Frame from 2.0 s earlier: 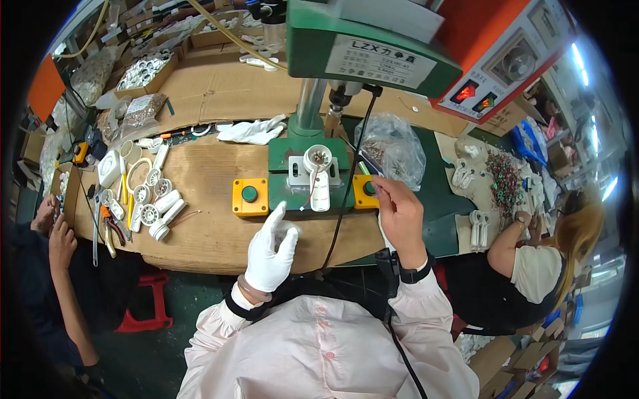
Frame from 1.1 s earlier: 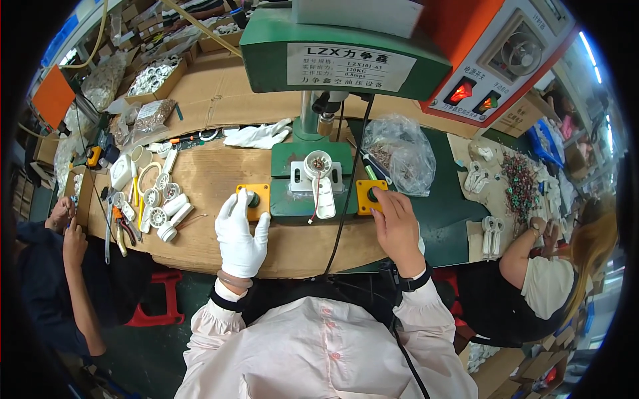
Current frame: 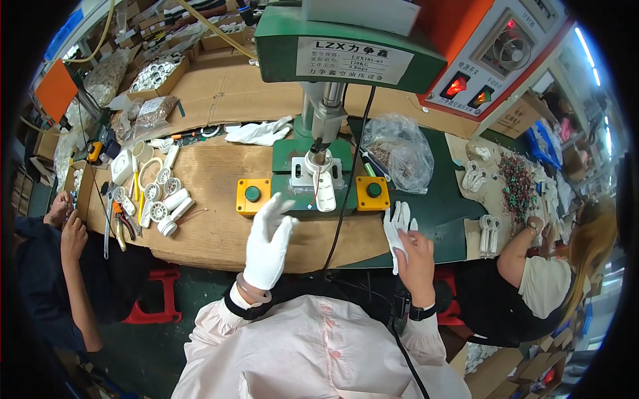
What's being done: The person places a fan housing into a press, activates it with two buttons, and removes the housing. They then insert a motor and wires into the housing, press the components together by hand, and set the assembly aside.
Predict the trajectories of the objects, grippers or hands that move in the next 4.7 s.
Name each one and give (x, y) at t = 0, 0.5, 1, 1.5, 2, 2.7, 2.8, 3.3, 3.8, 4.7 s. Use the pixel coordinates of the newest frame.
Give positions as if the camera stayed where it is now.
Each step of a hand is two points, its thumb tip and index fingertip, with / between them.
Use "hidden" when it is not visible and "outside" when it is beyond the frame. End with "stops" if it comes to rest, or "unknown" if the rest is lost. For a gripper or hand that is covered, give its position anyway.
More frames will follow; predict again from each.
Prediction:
white fan housing: (323, 184) (323, 184) (321, 171) (280, 161) (250, 102) hidden hidden hidden (267, 80) (267, 80)
white fan housing: (484, 232) (484, 232) (484, 232) (484, 232) (484, 232) (484, 232) (494, 230) (482, 225) (387, 238) (354, 247)
left hand: (288, 223)/(274, 196) (320, 202)/(330, 189) (327, 194)/(334, 184) (281, 183)/(284, 178) (251, 129)/(251, 129) (185, 117)/(193, 111) (191, 116)/(199, 106) (195, 184)/(201, 162) (367, 222)/(375, 200) (327, 219)/(348, 205)
right hand: (403, 249)/(405, 233) (403, 238)/(404, 232) (403, 237)/(405, 231) (403, 239)/(406, 232) (401, 238)/(404, 232) (468, 218)/(478, 208) (486, 230)/(499, 219) (472, 224)/(484, 203) (372, 237)/(382, 184) (368, 246)/(366, 239)

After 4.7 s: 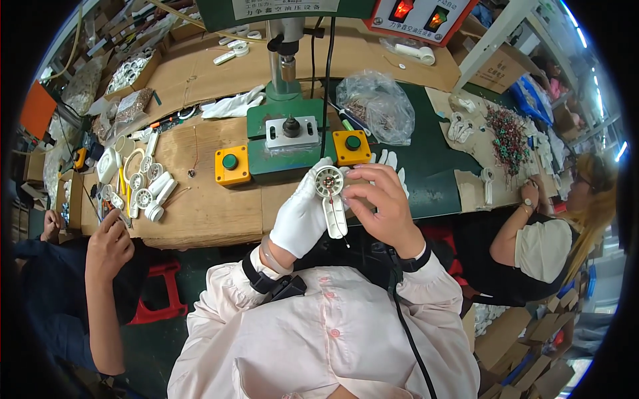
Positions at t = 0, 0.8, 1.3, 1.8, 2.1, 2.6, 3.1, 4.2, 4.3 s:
white fan housing: (332, 198) (331, 202) (331, 201) (327, 198) (329, 197) (330, 200) (322, 195) (290, 132) (291, 132)
right hand: (352, 199)/(347, 191) (336, 193)/(331, 180) (335, 193)/(330, 180) (347, 194)/(342, 183) (353, 200)/(350, 193) (338, 205)/(339, 173) (326, 194)/(325, 160) (299, 125)/(297, 96) (302, 124)/(300, 95)

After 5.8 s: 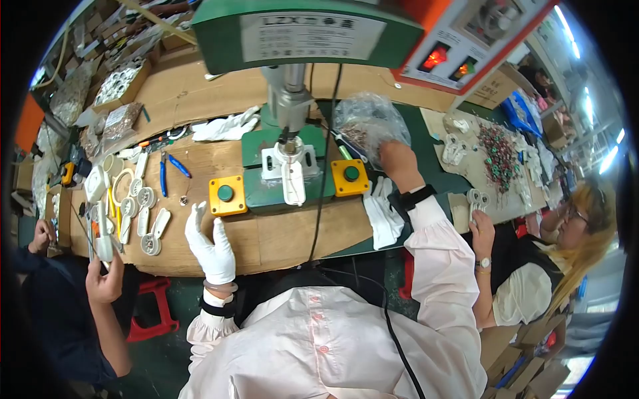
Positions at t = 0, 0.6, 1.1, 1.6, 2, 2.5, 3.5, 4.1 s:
right hand: (384, 152)/(386, 152) (385, 150)/(380, 141) (343, 157)/(337, 152) (300, 149)/(297, 142) (309, 152)/(300, 141) (354, 194)/(355, 172) (377, 217)/(378, 206) (372, 218)/(373, 212)

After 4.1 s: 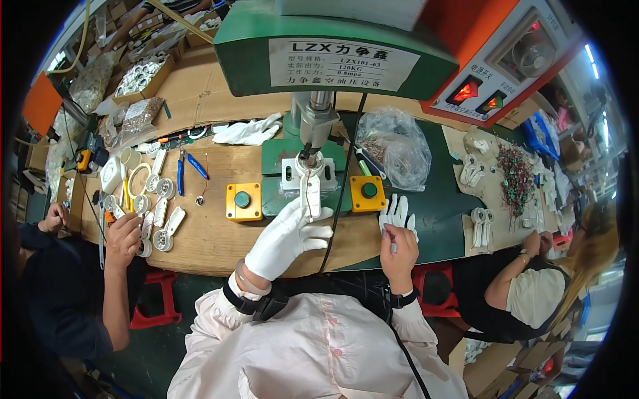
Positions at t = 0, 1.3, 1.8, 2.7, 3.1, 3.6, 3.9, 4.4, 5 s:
white fan housing: (310, 183) (319, 192) (306, 200) (305, 203) (309, 201) (256, 175) (242, 97) (244, 77) (251, 73)
left hand: (298, 212)/(314, 195) (328, 217)/(329, 197) (329, 222)/(326, 206) (320, 219)/(321, 211) (325, 225)/(320, 209) (271, 198)/(275, 184) (245, 118)/(246, 123) (262, 71)/(261, 70) (224, 173)/(222, 143)
right hand: (385, 234)/(387, 228) (333, 232)/(335, 211) (325, 226)/(324, 213) (317, 223)/(320, 223) (321, 225)/(321, 220) (376, 232)/(378, 215) (402, 230)/(401, 226) (400, 233)/(400, 228) (396, 238)/(400, 234)

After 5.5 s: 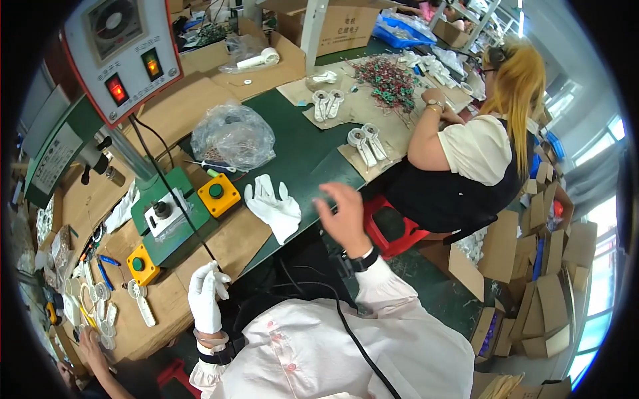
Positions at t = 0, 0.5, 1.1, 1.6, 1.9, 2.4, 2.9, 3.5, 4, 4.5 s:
white fan housing: (360, 145) (358, 145) (343, 155) (317, 166) (250, 228) (195, 283) (208, 282) (201, 271) (197, 273) (218, 278)
left hand: (207, 275)/(212, 264) (203, 276)/(208, 266) (209, 276)/(214, 265) (217, 271)/(222, 258) (191, 279)/(197, 250) (161, 279)/(176, 247) (176, 270)/(194, 245) (168, 264)/(185, 237) (166, 265)/(182, 237) (188, 261)/(210, 239)
right hand: (316, 202)/(323, 189) (360, 162)/(373, 150) (345, 172)/(358, 160) (330, 183)/(344, 163) (275, 243)/(278, 214) (225, 295)/(208, 274) (221, 269)/(210, 268) (237, 306)/(220, 290) (238, 303)/(220, 298) (217, 265)/(204, 263)

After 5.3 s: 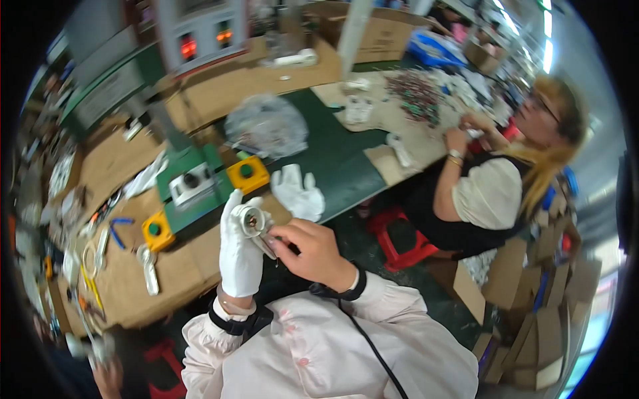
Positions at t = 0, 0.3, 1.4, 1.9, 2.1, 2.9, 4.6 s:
white fan housing: (257, 229) (329, 204) (376, 154) (376, 153) (367, 150) (370, 147) (376, 159)
left hand: (232, 216)/(245, 192) (315, 190)/(313, 166) (357, 134)/(371, 134) (357, 134)/(370, 134) (351, 132)/(361, 129) (347, 133)/(361, 126) (358, 136)/(378, 138)
right hand: (280, 240)/(280, 235) (334, 217)/(339, 213) (385, 166)/(387, 165) (382, 169)/(381, 154) (373, 169)/(371, 148) (381, 165)/(381, 153) (380, 150)/(379, 141)

